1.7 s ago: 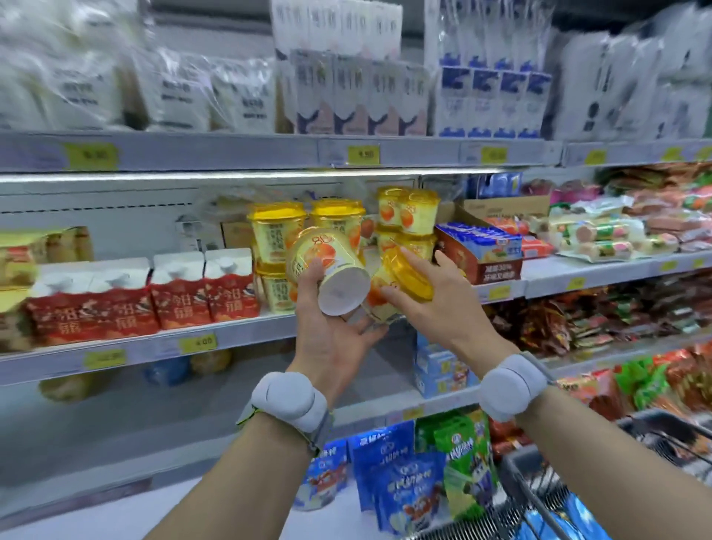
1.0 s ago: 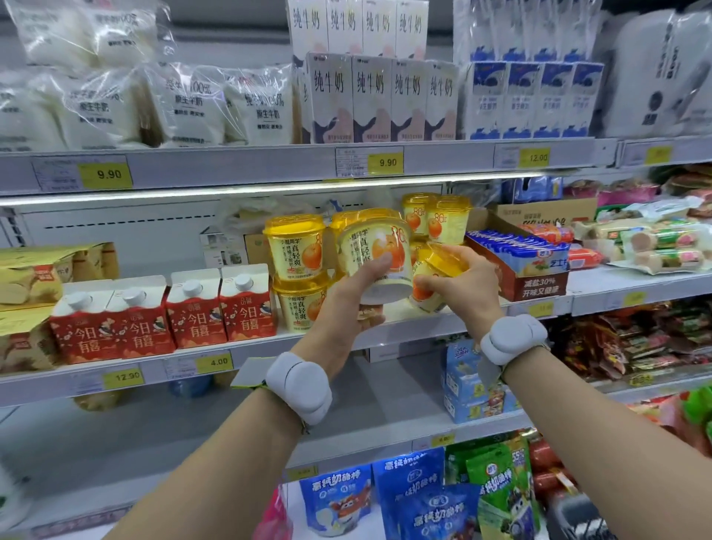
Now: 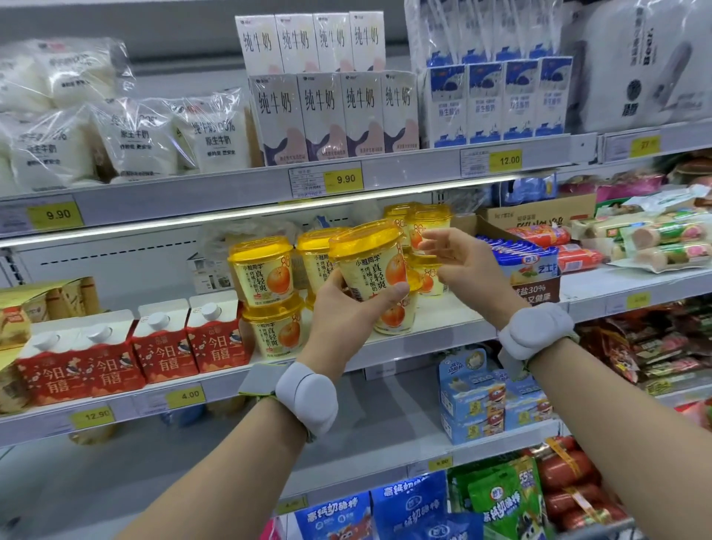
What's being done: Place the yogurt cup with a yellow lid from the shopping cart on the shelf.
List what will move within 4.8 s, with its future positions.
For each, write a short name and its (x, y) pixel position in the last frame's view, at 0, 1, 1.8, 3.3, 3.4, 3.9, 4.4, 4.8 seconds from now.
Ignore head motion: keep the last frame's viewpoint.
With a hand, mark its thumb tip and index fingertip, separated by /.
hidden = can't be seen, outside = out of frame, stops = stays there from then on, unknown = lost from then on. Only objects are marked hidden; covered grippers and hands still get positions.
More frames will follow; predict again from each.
yogurt cup with yellow lid: (370, 265) (423, 235) (393, 250) stops
left hand: (407, 286)/(378, 268) (404, 326)/(390, 289) (375, 313)/(382, 284) (376, 320)/(382, 274) (376, 321)/(383, 276) (360, 266)/(372, 239) (351, 251)/(340, 232) (347, 255)/(339, 237)
right hand: (436, 272)/(421, 236) (402, 243)/(436, 214) (377, 265)/(413, 223) (378, 272)/(396, 248) (379, 274)/(395, 250) (385, 275)/(390, 254) (385, 274)/(392, 254) (367, 289)/(394, 258)

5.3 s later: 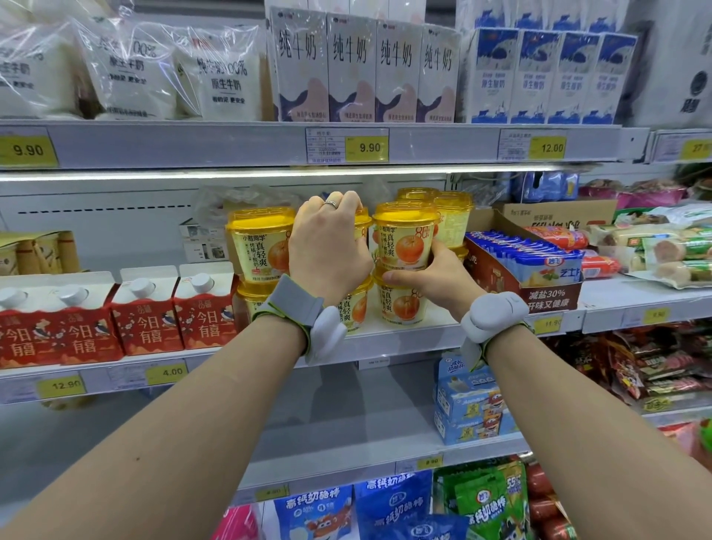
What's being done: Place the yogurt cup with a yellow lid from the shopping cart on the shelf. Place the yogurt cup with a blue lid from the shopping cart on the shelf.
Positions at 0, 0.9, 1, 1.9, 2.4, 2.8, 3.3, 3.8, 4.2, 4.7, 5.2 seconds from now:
left hand: (360, 233)/(352, 214) (359, 236)/(353, 212) (358, 236)/(352, 212) (357, 237)/(352, 212) (348, 253)/(353, 197) (485, 330)/(488, 311) outside outside outside outside outside
right hand: (382, 277)/(402, 244) (386, 278)/(400, 245) (387, 278)/(400, 245) (386, 279)/(399, 249) (395, 280)/(415, 251) (509, 328)/(506, 315) outside outside outside outside outside

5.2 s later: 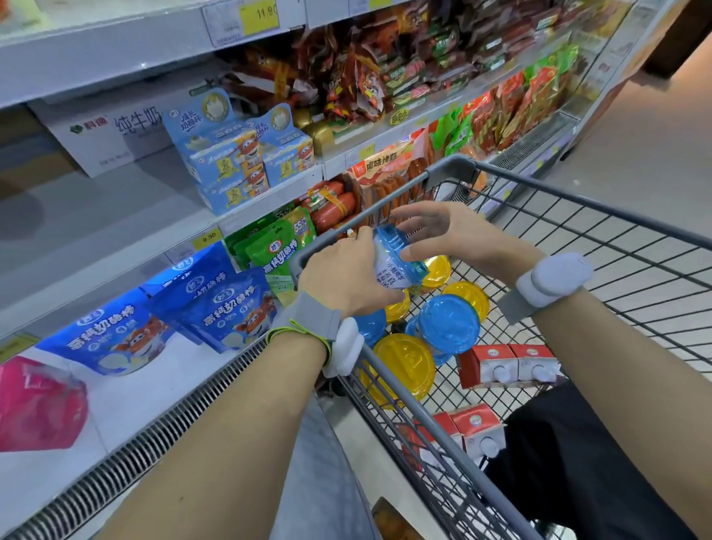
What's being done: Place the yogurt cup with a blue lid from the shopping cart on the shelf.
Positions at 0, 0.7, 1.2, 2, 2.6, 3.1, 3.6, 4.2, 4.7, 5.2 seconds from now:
yogurt cup with blue lid: (397, 258) (397, 264) (402, 245) (130, 96) outside outside outside hidden outside outside
yogurt cup with blue lid: (447, 326) (446, 330) (458, 308) (266, 113) outside outside outside outside outside outside
left hand: (407, 289)/(368, 245) (408, 291)/(363, 258) (426, 271)/(378, 241) (148, 79)/(235, 106) outside outside outside outside outside outside
right hand: (400, 258)/(391, 217) (435, 340)/(443, 296) (436, 311)/(450, 274) (276, 87)/(273, 18) outside outside outside outside outside outside

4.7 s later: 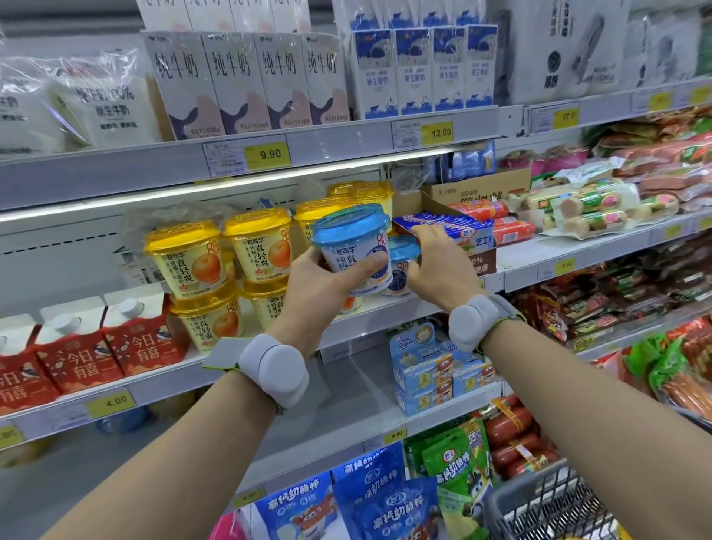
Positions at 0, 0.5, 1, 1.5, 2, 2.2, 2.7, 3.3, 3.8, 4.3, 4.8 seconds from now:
yogurt cup with blue lid: (355, 249) (386, 233) (403, 213) (385, 215) stops
left hand: (382, 261)/(361, 245) (412, 272)/(379, 232) (346, 236)/(330, 200) (343, 233)/(328, 209) stops
right hand: (418, 257)/(414, 229) (371, 257)/(384, 226) (375, 217)/(405, 201) (358, 215)/(394, 206) (353, 226)/(394, 210) (368, 230)/(393, 214) (364, 244)/(394, 221) (370, 257)/(391, 228) (378, 258)/(384, 234) (374, 248)/(391, 220) (368, 253)/(392, 226)

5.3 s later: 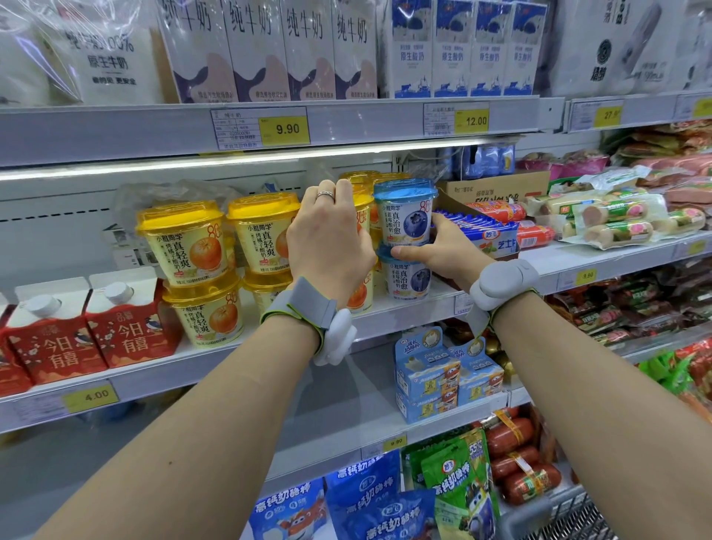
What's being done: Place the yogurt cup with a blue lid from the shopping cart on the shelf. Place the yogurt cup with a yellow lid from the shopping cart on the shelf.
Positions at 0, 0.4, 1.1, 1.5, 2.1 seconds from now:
left hand: (358, 228)/(342, 202) (359, 231)/(343, 203) (364, 249)/(354, 170) (488, 367)/(491, 316) (552, 511)/(527, 511)
right hand: (391, 253)/(408, 225) (394, 255)/(409, 226) (422, 267)/(433, 234) (490, 315)/(485, 298) (602, 525)/(585, 533)

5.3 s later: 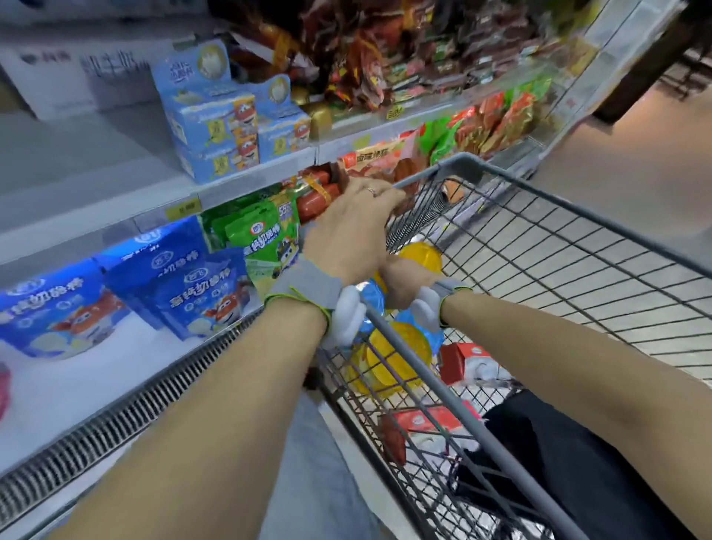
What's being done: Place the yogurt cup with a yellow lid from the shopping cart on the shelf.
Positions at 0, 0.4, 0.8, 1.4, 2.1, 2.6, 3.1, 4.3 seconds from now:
yogurt cup with yellow lid: (379, 283) (377, 287) (381, 284) (409, 233) (404, 252) (407, 246) (392, 194) outside
yogurt cup with yellow lid: (421, 258) (421, 258) (421, 258) (421, 258) (414, 280) (414, 281) (455, 190) outside
left hand: (376, 230)/(403, 212) (382, 251)/(384, 255) (383, 257)/(382, 255) (423, 267)/(378, 233) (416, 275)/(368, 246) (423, 268)/(376, 242) (419, 217)/(380, 182) outside
right hand: (378, 297)/(386, 278) (369, 301)/(395, 287) (363, 294)/(399, 284) (414, 225)/(403, 205) (401, 277)/(426, 265) (401, 268)/(427, 262) (426, 191)/(452, 153) outside

